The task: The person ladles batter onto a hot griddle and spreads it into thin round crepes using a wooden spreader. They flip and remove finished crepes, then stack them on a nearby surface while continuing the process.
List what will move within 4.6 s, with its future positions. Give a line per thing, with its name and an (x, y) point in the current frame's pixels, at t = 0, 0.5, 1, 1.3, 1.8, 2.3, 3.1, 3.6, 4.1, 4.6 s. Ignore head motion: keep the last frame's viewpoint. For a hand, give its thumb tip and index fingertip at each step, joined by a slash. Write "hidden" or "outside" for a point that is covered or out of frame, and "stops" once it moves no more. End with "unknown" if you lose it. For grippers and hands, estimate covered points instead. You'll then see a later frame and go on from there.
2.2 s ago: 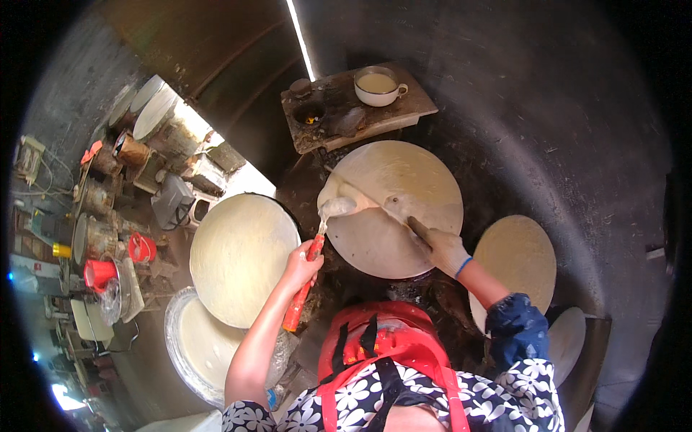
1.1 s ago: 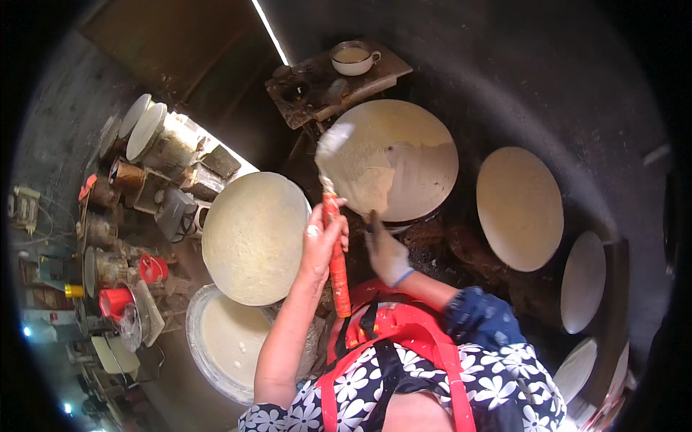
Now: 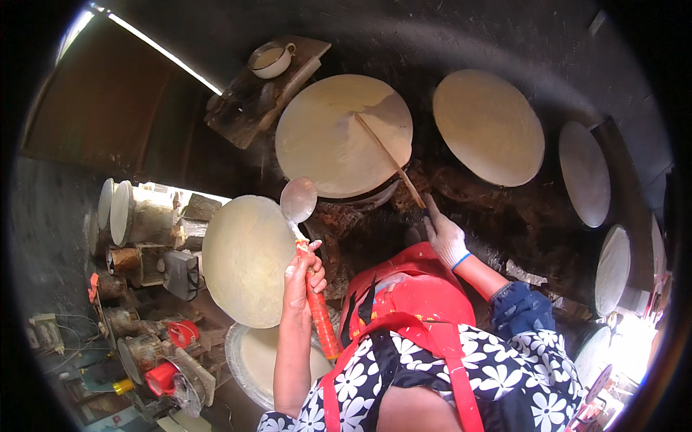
metal ladle with red handle: (307, 262) (329, 231) (352, 218) (350, 218) (342, 228) (327, 187) (332, 206) (271, 206) (289, 184) (479, 113)
long flat wooden spreader: (391, 163) (402, 135) (394, 115) (361, 134) (364, 130) (361, 144) (349, 159) (356, 162) (384, 150) (506, 132)
left hand: (312, 254)/(316, 242) (333, 217)/(335, 211) (359, 208)/(360, 202) (357, 207)/(357, 202) (349, 218)/(354, 213) (329, 165)/(328, 174) (326, 186)/(341, 186) (269, 187)/(292, 175) (284, 158)/(315, 141) (478, 87)/(508, 94)
right hand: (426, 223)/(430, 194) (436, 171)/(434, 148) (420, 168)/(425, 147) (376, 164)/(376, 142) (387, 172)/(386, 147) (388, 185)/(389, 159) (383, 210)/(379, 189) (376, 208)/(368, 183) (389, 186)/(391, 161) (509, 187)/(507, 174)

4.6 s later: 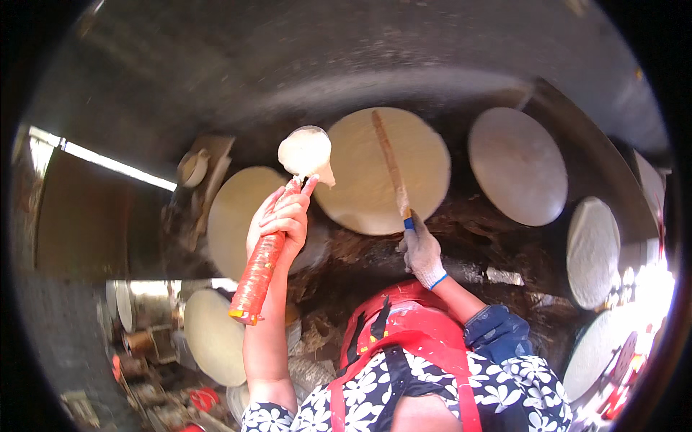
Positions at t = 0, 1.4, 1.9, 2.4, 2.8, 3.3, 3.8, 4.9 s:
metal ladle with red handle: (281, 216) (518, 154) (501, 140) (453, 134) (475, 131) (447, 156) (447, 202) (478, 185)
long flat wooden spreader: (394, 173) (544, 189) (538, 168) (545, 164) (507, 170) (501, 169) (509, 175) (476, 178)
left hand: (280, 187)/(316, 174) (531, 156)/(529, 149) (509, 143)/(506, 136) (461, 138)/(459, 131) (485, 131)/(483, 124) (453, 160)/(451, 149) (458, 207)/(453, 197) (487, 184)/(489, 176)
right hand: (409, 231)/(410, 215) (522, 223)/(538, 215) (515, 206)/(529, 198) (530, 205)/(543, 194) (523, 229)/(526, 207) (519, 227)/(522, 204) (544, 215)/(537, 193) (468, 229)/(486, 210)

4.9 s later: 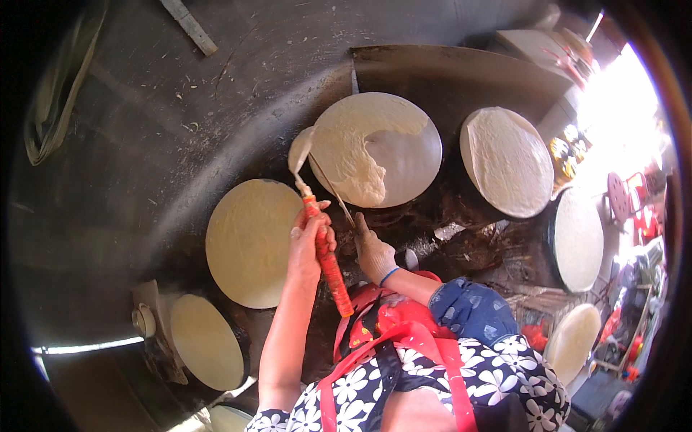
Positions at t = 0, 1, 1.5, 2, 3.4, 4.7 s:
metal ladle with red handle: (317, 219) (325, 266) (340, 252) (358, 240) (348, 179) (318, 212)
long flat wooden spreader: (335, 194) (416, 169) (425, 154) (428, 130) (399, 136) (382, 167)
left hand: (323, 214)/(325, 201) (332, 257)/(337, 252) (342, 240)/(350, 235) (364, 228)/(369, 225) (353, 159)/(348, 165) (324, 193)/(348, 191)
right hand: (359, 242)/(364, 214) (437, 231)/(443, 205) (458, 207)/(460, 184) (437, 183)/(447, 164) (413, 188)/(419, 164) (419, 221)/(421, 191)

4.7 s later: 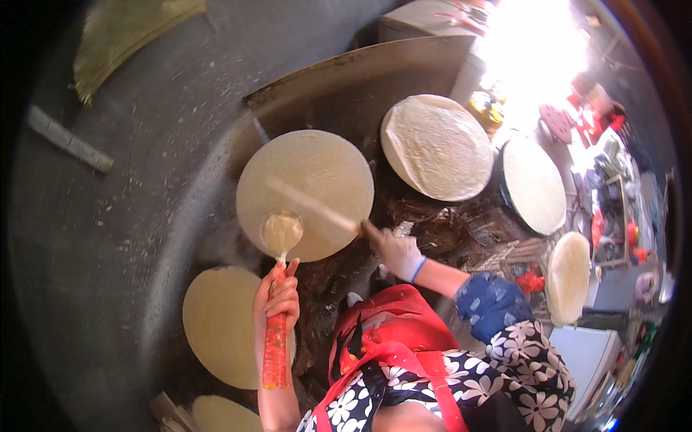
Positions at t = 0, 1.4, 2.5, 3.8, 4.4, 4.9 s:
metal ladle with red handle: (278, 289) (512, 213) (441, 375) outside outside hidden
long flat wooden spreader: (321, 210) (590, 337) (479, 198) outside outside outside
thin round cooked crepe: (437, 147) (565, 286) (577, 266) stops
left hand: (275, 267)/(297, 259) (502, 198)/(526, 208) (443, 363)/(448, 346) outside outside unknown
right hand: (377, 246)/(368, 218) (576, 331)/(573, 334) (502, 239)/(503, 218) outside outside outside

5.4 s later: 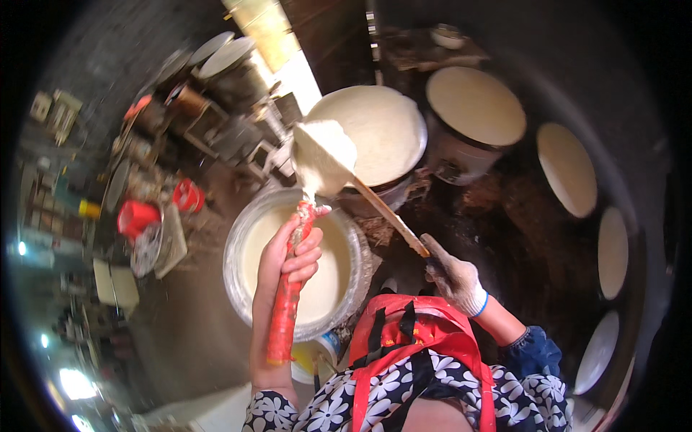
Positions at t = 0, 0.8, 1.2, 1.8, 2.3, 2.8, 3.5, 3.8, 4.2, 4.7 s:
metal ladle with red handle: (298, 235) (616, 288) (624, 335) (598, 354) (605, 340) (603, 339) (608, 304) (609, 300) (605, 314) (600, 303)
long flat wooden spreader: (370, 197) (598, 332) (561, 383) (578, 383) (598, 363) (591, 362) (604, 343) (603, 352) (589, 369) (604, 353)
left hand: (293, 216)/(322, 211) (615, 283)/(620, 306) (625, 338)/(619, 354) (599, 365)/(597, 364) (604, 345)/(609, 346) (603, 343)/(606, 344) (607, 308)/(613, 307) (608, 306)/(612, 303) (604, 319)/(609, 315) (599, 310)/(602, 305)
right hand: (433, 268)/(426, 237) (574, 385)/(587, 372) (527, 419)/(540, 415) (567, 372)/(565, 383) (588, 351)/(587, 361) (582, 346)/(582, 360) (586, 348)/(591, 353) (586, 356)/(591, 361) (571, 368)/(576, 373) (585, 365)/(592, 364)

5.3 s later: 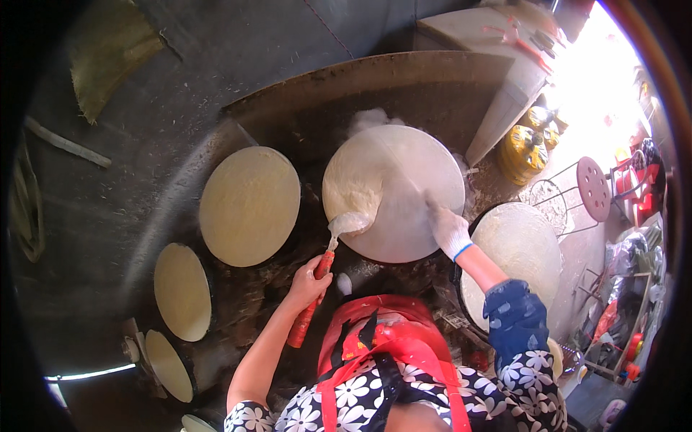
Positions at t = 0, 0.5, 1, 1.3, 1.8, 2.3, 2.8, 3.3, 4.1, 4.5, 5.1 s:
metal ladle with red handle: (321, 270) (332, 266) (271, 261) (279, 280) (296, 280) (325, 272) (333, 269) (326, 268) (347, 215) (342, 264) (288, 293)
long flat wooden spreader: (409, 178) (411, 213) (365, 232) (400, 234) (412, 245) (438, 205) (423, 210) (419, 213) (397, 205) (399, 236) (380, 205)
left hand: (332, 276)/(329, 258) (338, 274)/(340, 253) (278, 259)/(285, 247) (287, 277)/(295, 272) (306, 278)/(314, 271) (336, 272)/(340, 265) (343, 267)/(351, 263) (337, 264)/(345, 264) (355, 186)/(355, 198) (350, 246)/(348, 250) (291, 270)/(316, 268)
right hand: (434, 221)/(427, 197) (431, 259)/(432, 234) (363, 289)/(374, 265) (380, 288)/(398, 273) (401, 310)/(419, 291) (436, 267)/(450, 248) (396, 264)/(412, 248) (403, 261)/(419, 246) (400, 254)/(410, 233) (398, 288)/(405, 267) (402, 264)/(405, 238)

